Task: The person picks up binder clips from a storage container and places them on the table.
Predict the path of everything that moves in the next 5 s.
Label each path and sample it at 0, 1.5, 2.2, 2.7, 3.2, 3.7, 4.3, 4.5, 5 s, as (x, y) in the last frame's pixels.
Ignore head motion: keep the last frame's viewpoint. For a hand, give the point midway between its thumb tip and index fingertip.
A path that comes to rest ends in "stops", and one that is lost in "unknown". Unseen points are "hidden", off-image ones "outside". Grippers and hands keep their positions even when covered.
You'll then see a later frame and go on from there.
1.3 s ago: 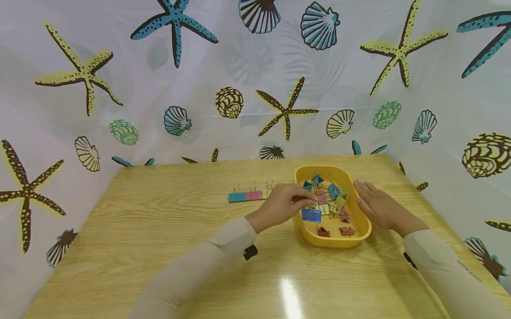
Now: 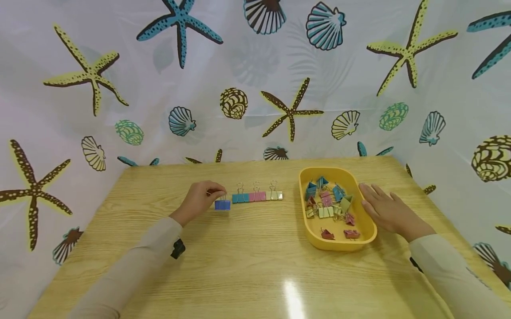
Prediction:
left hand: (229, 191) (231, 185) (232, 184) (231, 186) (231, 184) (232, 192) (231, 185) (238, 180) (290, 188)

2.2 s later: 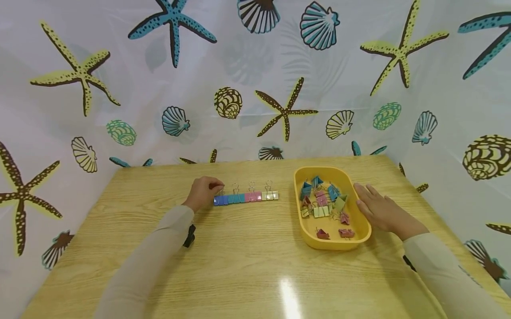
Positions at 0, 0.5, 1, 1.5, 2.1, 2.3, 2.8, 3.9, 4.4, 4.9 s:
left hand: (227, 185) (226, 186) (226, 185) (227, 192) (226, 185) (233, 180) (285, 188) (347, 218) (353, 226) (354, 225)

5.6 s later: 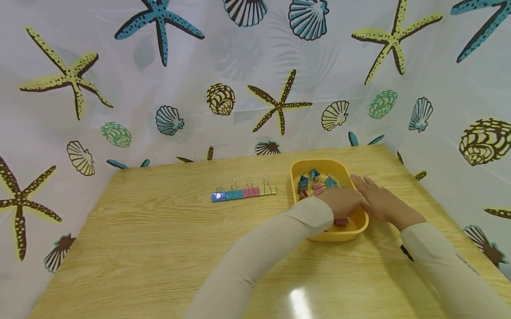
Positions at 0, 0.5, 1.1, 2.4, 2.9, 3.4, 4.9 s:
small pink binder clip: (341, 222) (340, 224) (342, 221) (287, 201) (237, 198) (205, 194) (205, 199)
left hand: (351, 207) (348, 217) (341, 213) (287, 191) (240, 189) (211, 185) (210, 190)

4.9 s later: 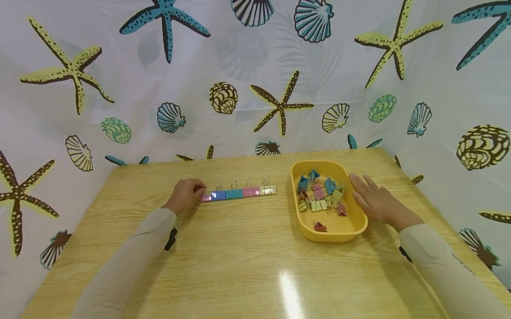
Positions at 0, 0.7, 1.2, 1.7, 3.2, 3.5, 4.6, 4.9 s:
left hand: (210, 188) (208, 186) (226, 172) (279, 172) (331, 190) (329, 192) stops

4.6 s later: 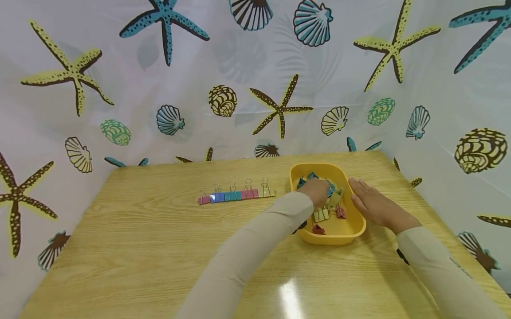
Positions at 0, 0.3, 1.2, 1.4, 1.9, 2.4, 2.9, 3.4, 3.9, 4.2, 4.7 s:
pale yellow binder clip: (321, 214) (323, 217) (325, 211) (322, 209) (294, 209) (238, 209) (194, 208) (187, 204) (190, 200) stops
left hand: (323, 197) (326, 196) (320, 193) (318, 198) (292, 194) (241, 196) (201, 194) (192, 189) (195, 185) stops

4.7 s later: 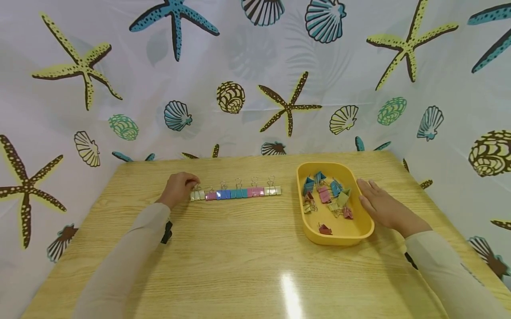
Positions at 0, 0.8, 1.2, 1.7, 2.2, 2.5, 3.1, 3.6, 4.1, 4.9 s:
left hand: (202, 182) (204, 182) (204, 179) (225, 166) (289, 178) (322, 193) (340, 215) (328, 222) (325, 228) (323, 219)

